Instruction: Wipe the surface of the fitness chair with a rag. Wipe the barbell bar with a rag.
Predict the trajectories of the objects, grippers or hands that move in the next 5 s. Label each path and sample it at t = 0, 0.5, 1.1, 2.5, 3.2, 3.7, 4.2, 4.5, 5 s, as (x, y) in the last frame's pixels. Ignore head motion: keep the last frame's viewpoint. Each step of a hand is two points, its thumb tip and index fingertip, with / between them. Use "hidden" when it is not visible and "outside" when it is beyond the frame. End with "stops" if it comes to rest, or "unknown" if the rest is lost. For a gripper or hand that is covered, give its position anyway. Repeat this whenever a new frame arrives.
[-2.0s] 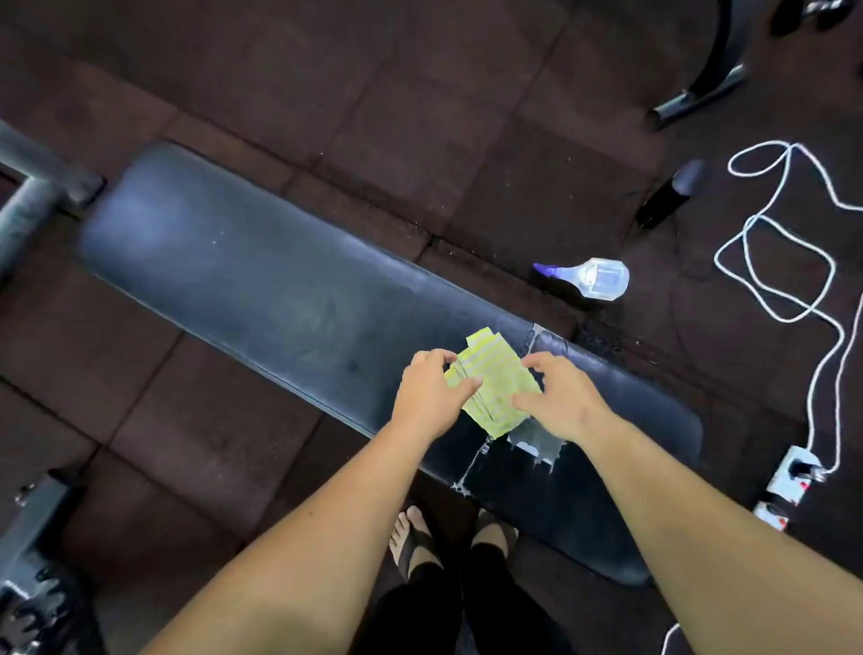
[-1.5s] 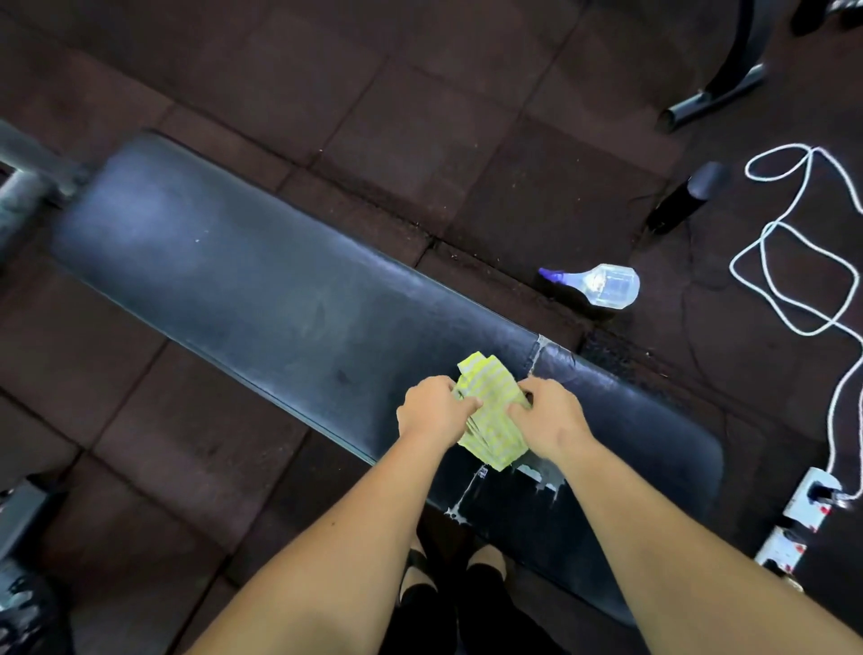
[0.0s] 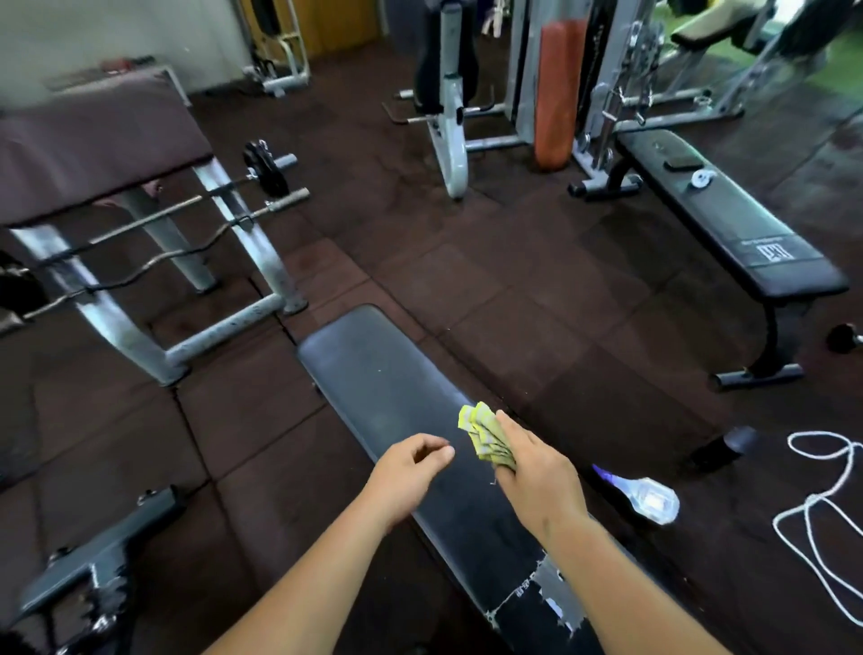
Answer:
yellow-green rag: (487, 435) (391, 433) (232, 342) (119, 201) (92, 177) (115, 174) (134, 192) (135, 215) (96, 236)
left hand: (450, 449)/(454, 449) (348, 462)/(349, 459) (171, 365)/(180, 361) (60, 218)/(67, 224) (43, 200)/(43, 202) (63, 192)/(61, 195) (88, 215)/(82, 212) (96, 233)/(88, 229) (85, 252)/(82, 243)
right hand: (499, 467)/(498, 412) (410, 453)/(387, 408) (242, 354)/(228, 321) (120, 204)/(111, 187) (93, 182)/(90, 168) (116, 177)/(114, 166) (146, 195)/(136, 184) (142, 219)/(136, 210) (111, 244)/(95, 233)

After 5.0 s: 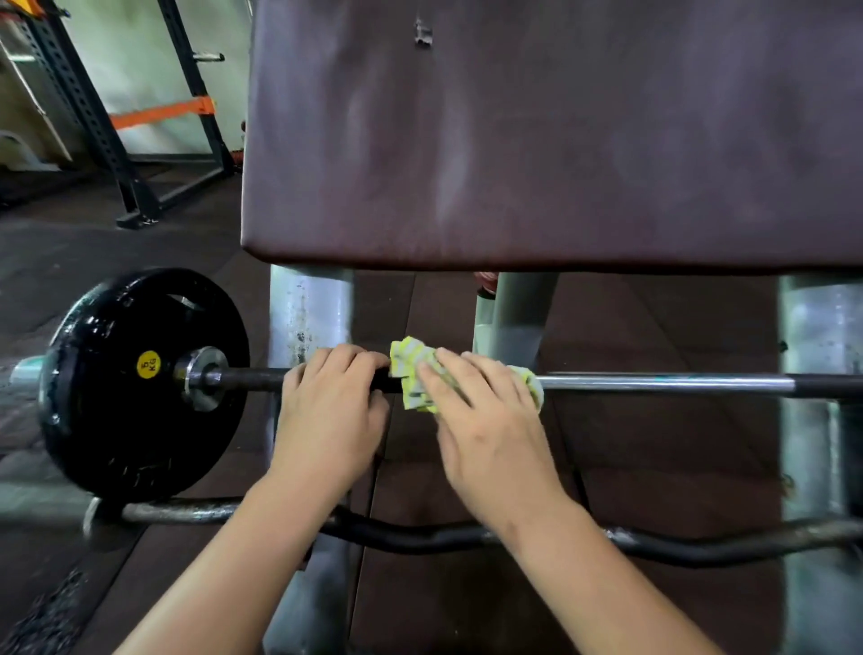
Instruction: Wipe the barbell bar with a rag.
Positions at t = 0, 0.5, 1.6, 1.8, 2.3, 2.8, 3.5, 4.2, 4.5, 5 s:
yellow-green rag: (429, 375) (477, 368) (637, 378) (606, 378) (727, 379) (772, 373) (833, 370) (728, 370) (761, 372) (581, 372)
left hand: (373, 401)/(381, 369) (375, 394)/(383, 368) (407, 393)/(406, 368) (467, 399)/(463, 372) (519, 399)/(520, 373) (569, 391)/(573, 369) (626, 396)/(628, 365) (626, 395)/(631, 364) (607, 396)/(612, 361) (528, 397)/(527, 366)
right hand: (451, 419)/(431, 366) (470, 402)/(466, 366) (670, 396)/(661, 356) (628, 396)/(622, 356) (746, 408)/(743, 364) (800, 396)/(793, 359) outside/(861, 359) (753, 413)/(739, 358) (805, 417)/(785, 363) (610, 394)/(591, 352)

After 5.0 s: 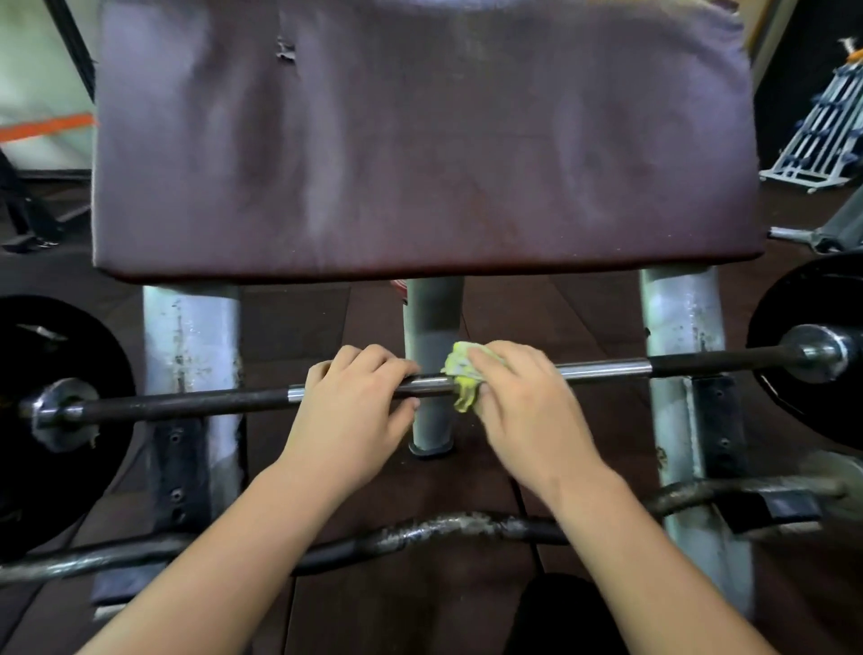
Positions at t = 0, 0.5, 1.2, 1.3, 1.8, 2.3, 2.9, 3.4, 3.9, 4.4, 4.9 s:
yellow-green rag: (467, 371) (371, 386) (281, 399) (321, 396) (110, 387) (92, 413) (116, 411) (320, 394) (388, 388) (394, 386) (544, 369)
left hand: (415, 400)/(414, 370) (311, 411)/(307, 378) (206, 447)/(203, 397) (191, 455)/(185, 402) (116, 489)/(78, 425) (101, 512)/(61, 443) (114, 487)/(77, 417) (218, 445)/(201, 390) (264, 438)/(252, 383) (319, 435)/(314, 380) (408, 435)/(403, 382)
right hand: (492, 390)/(475, 351) (398, 415)/(380, 371) (329, 414)/(292, 375) (363, 411)/(329, 369) (128, 425)/(118, 392) (115, 426)/(98, 394) (149, 425)/(121, 390) (352, 415)/(329, 369) (431, 406)/(410, 360) (422, 408)/(405, 356) (556, 395)/(543, 351)

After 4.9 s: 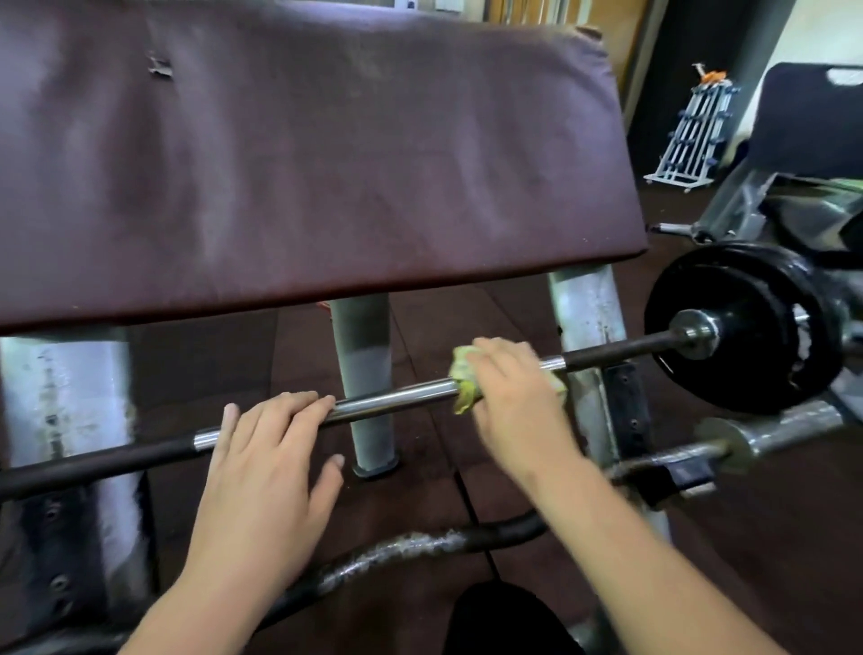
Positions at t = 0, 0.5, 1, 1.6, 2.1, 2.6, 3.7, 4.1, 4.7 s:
yellow-green rag: (469, 377) (578, 358) (482, 356) (357, 83) hidden hidden outside outside outside
left hand: (336, 464)/(327, 409) (375, 466)/(367, 407) (370, 418)/(360, 367) outside/(245, 9) unknown
right hand: (482, 401)/(467, 359) (609, 384)/(590, 334) (505, 361)/(485, 330) (415, 96)/(356, 48) unknown

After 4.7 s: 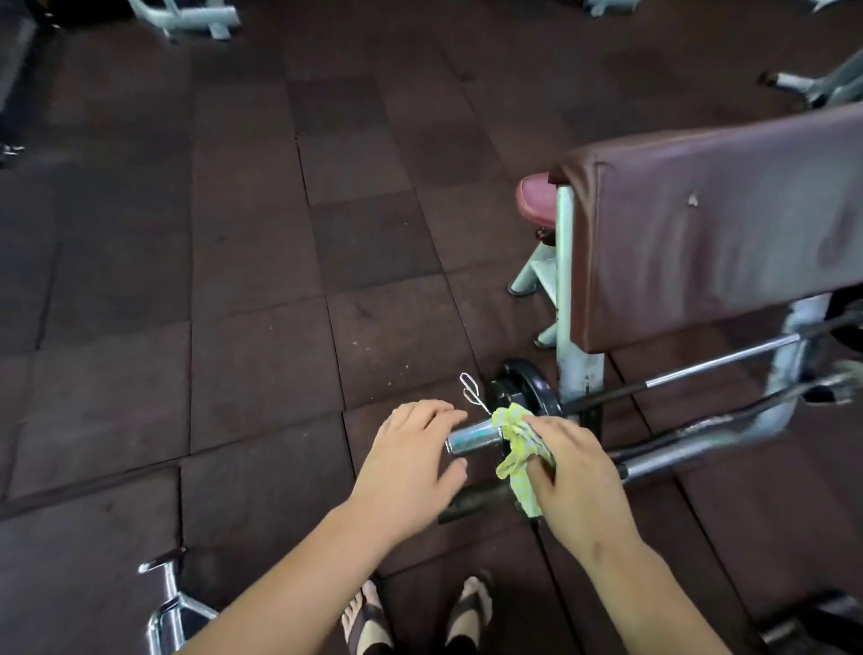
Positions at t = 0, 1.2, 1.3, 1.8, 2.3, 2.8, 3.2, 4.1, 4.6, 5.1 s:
yellow-green rag: (519, 451) (462, 432) (455, 433) (450, 433) (448, 434) (454, 435) (449, 430) (458, 432) (462, 434) (466, 432)
left hand: (461, 457)/(464, 410) (448, 450)/(442, 420) (445, 452)/(445, 419) (443, 458)/(445, 433) (435, 461)/(443, 435) (441, 457)/(445, 429) (441, 460)/(446, 431) (445, 458)/(440, 424) stops
right hand: (539, 465)/(522, 422) (478, 458)/(473, 411) (471, 464)/(463, 418) (465, 463)/(456, 421) (464, 462)/(457, 427) (472, 465)/(463, 426) (459, 455)/(450, 419) (464, 449)/(461, 421) (469, 445)/(468, 421) (474, 444)/(474, 418)

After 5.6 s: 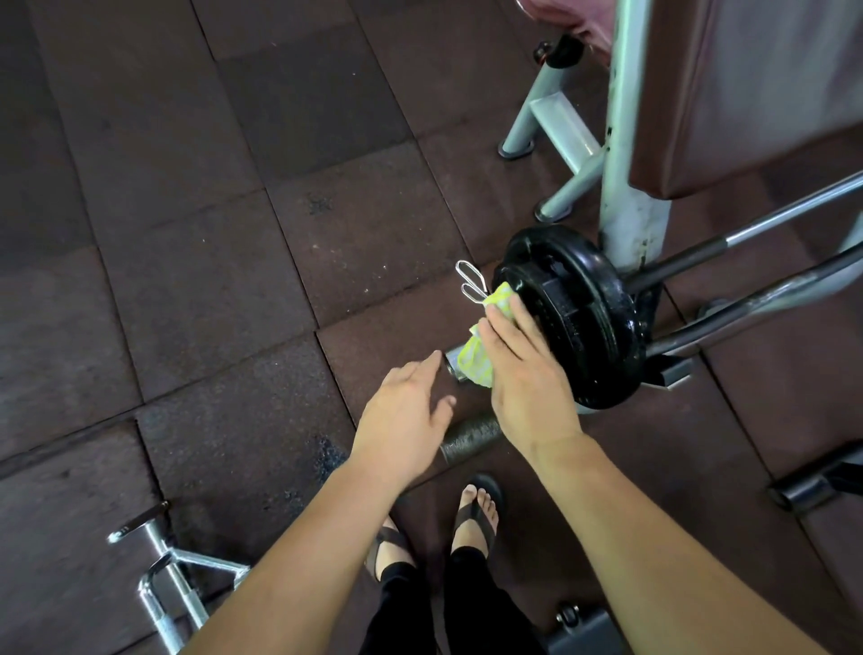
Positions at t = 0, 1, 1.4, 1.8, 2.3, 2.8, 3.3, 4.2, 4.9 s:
yellow-green rag: (483, 342) (435, 366) (460, 352) (469, 352) (489, 413) (758, 408) outside outside outside
left hand: (448, 391)/(434, 342) (434, 392)/(421, 343) (430, 388)/(417, 339) (429, 389)/(416, 340) (454, 414)/(435, 329) (660, 512)/(675, 276) outside outside outside
right hand: (508, 361)/(492, 322) (439, 355)/(437, 350) (470, 389)/(456, 338) (490, 381)/(464, 342) (513, 423)/(478, 384) (819, 433)/(758, 333) outside outside outside

